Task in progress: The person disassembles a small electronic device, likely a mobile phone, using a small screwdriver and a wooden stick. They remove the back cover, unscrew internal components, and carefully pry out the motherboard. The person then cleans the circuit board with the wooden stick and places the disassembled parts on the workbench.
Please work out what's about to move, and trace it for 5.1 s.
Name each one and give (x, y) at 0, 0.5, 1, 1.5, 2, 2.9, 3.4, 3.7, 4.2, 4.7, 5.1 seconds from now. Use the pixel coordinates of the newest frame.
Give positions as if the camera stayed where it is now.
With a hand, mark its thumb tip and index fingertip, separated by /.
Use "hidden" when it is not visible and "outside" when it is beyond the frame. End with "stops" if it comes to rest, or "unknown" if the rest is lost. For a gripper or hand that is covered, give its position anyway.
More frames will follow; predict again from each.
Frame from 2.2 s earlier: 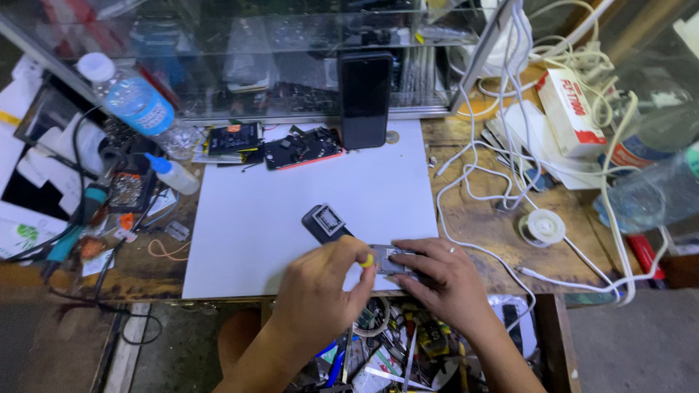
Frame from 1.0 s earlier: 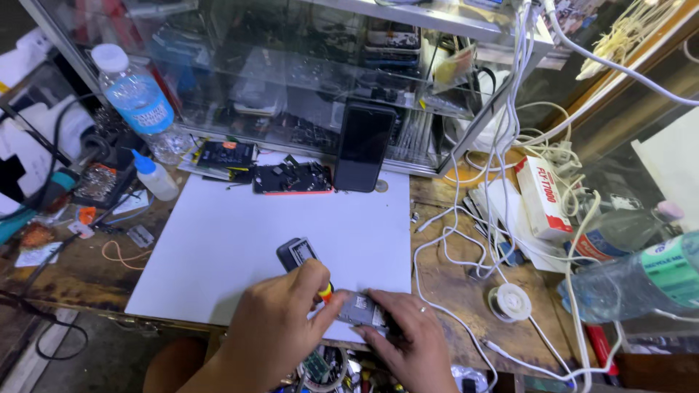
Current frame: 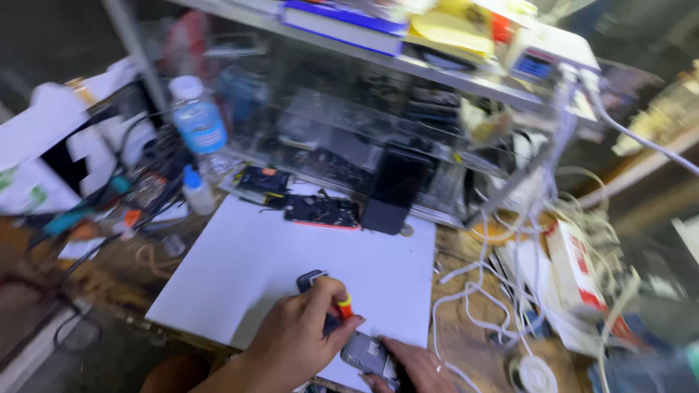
grey mobile phone body: (369, 356) (363, 345) (379, 354) (382, 351) (379, 348) (377, 348) (379, 348) (381, 349) (385, 345) (387, 327) (377, 323)
orange and yellow screwdriver: (345, 310) (330, 304) (363, 317) (374, 316) (372, 314) (366, 308) (365, 308) (373, 309) (315, 377) outside outside
left hand: (357, 326)/(337, 299) (342, 320)/(322, 297) (367, 332)/(363, 314) (371, 329)/(367, 308) (375, 319)/(365, 304) (372, 315)/(359, 296) (372, 319)/(355, 296) (374, 325)/(363, 294) outside/(305, 357) outside (382, 360)/(375, 333)
right hand: (374, 369)/(390, 335) (372, 377)/(378, 337) (374, 374)/(387, 335) (376, 373)/(390, 335) (378, 372)/(391, 334) (380, 374)/(392, 335) (381, 374)/(393, 336) (380, 372)/(393, 335) (384, 368)/(409, 337) (399, 326)/(394, 322) (389, 330)/(377, 314)

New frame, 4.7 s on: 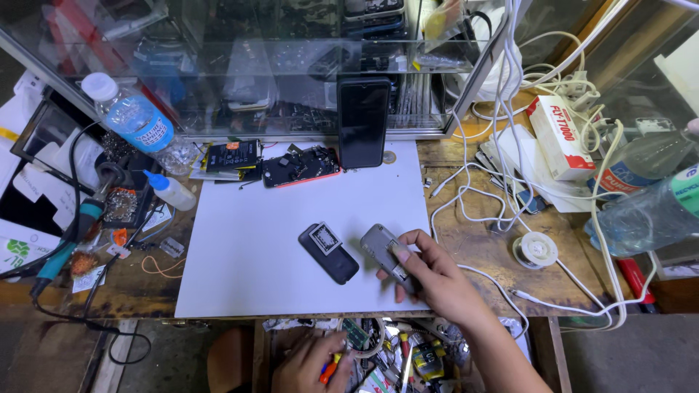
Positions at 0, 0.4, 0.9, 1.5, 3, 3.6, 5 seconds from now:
left hand: (346, 357)/(341, 334) (390, 289)/(378, 266) (373, 303)/(369, 262) (371, 303)/(367, 264) (373, 291)/(367, 267) (369, 284)/(366, 263) (375, 272)/(368, 234)
right hand: (401, 253)/(395, 251) (392, 259)/(378, 247) (378, 277)/(378, 217) (375, 285)/(376, 218) (372, 289)/(375, 222) (372, 276)/(379, 220) (379, 291)/(376, 222)

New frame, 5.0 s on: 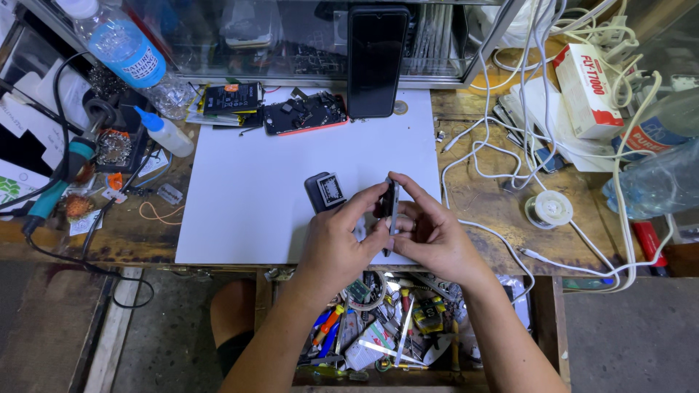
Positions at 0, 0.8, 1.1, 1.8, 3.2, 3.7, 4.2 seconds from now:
grey mobile phone body: (390, 214) (390, 219) (391, 219) (403, 208) (400, 225) (400, 234) (399, 239)
thin metal pry tool: (404, 332) (404, 332) (404, 332) (404, 332) hidden hidden (312, 261)
left hand: (388, 226)/(382, 187) (388, 204)/(384, 187) (387, 202)/(380, 179) (403, 217)/(396, 198) (388, 352)/(377, 341) (393, 344)/(387, 335) (363, 261)/(356, 254)
right hand: (390, 246)/(391, 175) (388, 252)/(393, 183) (386, 255)/(394, 187) (397, 231)/(411, 194) (389, 244)/(408, 204) (388, 248)/(412, 216) (383, 252)/(409, 224)

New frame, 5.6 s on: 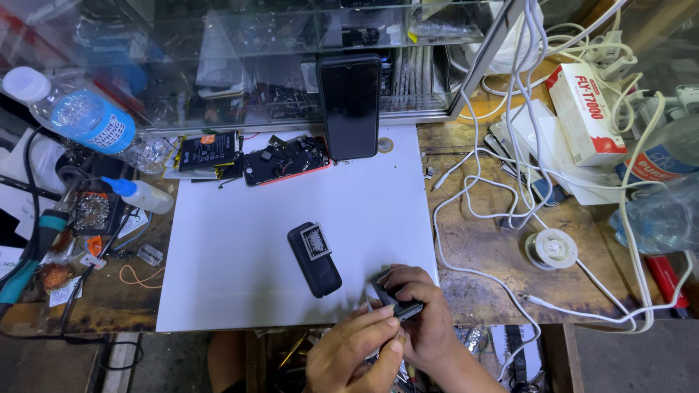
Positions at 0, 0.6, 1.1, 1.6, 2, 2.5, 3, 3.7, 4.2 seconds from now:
thin metal pry tool: (366, 311) (344, 327) (351, 338) (355, 336) (358, 335) (360, 322) (369, 335) (376, 331) hidden
left hand: (400, 341)/(396, 345) (384, 325)/(379, 317) (387, 323)/(383, 315) (403, 343)/(403, 335) (388, 321)/(388, 313) (391, 315)/(391, 307) (396, 319)/(394, 307) (396, 314)/(397, 302) (410, 333)/(417, 320)
right hand: (376, 315)/(401, 293) (373, 321)/(402, 293) (375, 321)/(401, 292) (380, 311)/(401, 289) (376, 311)/(400, 288) (377, 309)/(403, 289) (376, 310)/(403, 289) (378, 304)/(398, 283) (380, 299)/(397, 279)

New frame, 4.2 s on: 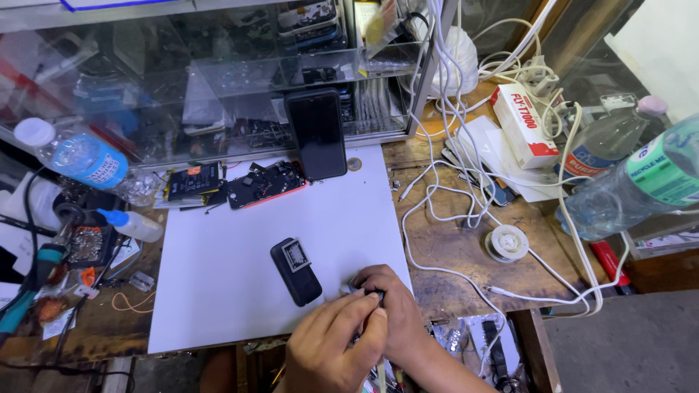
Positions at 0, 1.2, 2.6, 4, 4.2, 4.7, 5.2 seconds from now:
grey mobile phone body: (368, 294) (369, 291) (426, 228) (429, 231) (417, 236) (367, 266) (384, 247)
thin metal pry tool: hidden hidden (359, 302) (398, 289) (330, 276) (241, 314) (299, 318)
left hand: (377, 325)/(379, 310) (369, 324)/(367, 311) (352, 314)/(354, 304) (378, 287)/(380, 283) (321, 282)/(321, 274) (266, 282)/(288, 291) (338, 302)/(337, 294)
right hand: (355, 304)/(368, 282) (351, 303)/(365, 281) (430, 227)/(427, 213) (465, 231)/(426, 215) (437, 232)/(412, 221) (359, 285)/(361, 240) (387, 236)/(393, 210)

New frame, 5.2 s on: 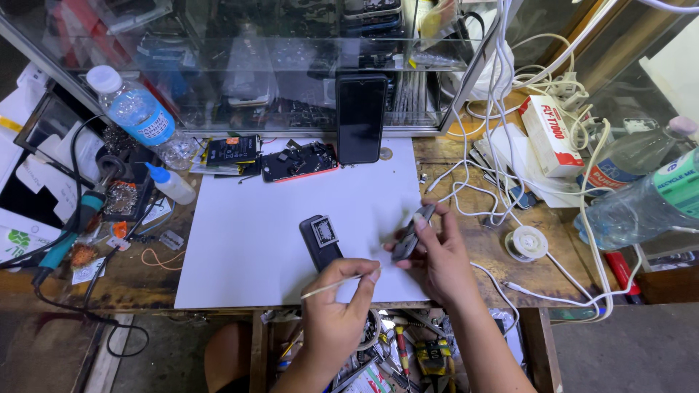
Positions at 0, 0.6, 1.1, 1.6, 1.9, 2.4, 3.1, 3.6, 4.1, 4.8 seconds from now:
grey mobile phone body: (413, 233) (398, 238) (398, 238) (391, 238) stops
thin metal pry tool: (334, 284) (340, 296) (339, 293) (338, 296) (350, 308) (357, 309) (330, 294) (333, 286) (341, 286) (347, 289)
left hand: (372, 273)/(372, 267) (374, 273)/(365, 269) (371, 272)/(362, 270) (361, 276)/(355, 273) (363, 277)/(357, 276) (364, 277)/(358, 279) (357, 270)/(348, 271) (361, 267)/(352, 267) (365, 265)/(359, 261) (366, 265)/(362, 263)
right hand: (418, 221)/(424, 199) (402, 229)/(409, 209) (397, 233)/(410, 212) (382, 236)/(402, 211) (376, 238)/(399, 213) (372, 238)/(397, 214) (388, 240)/(400, 210) stops

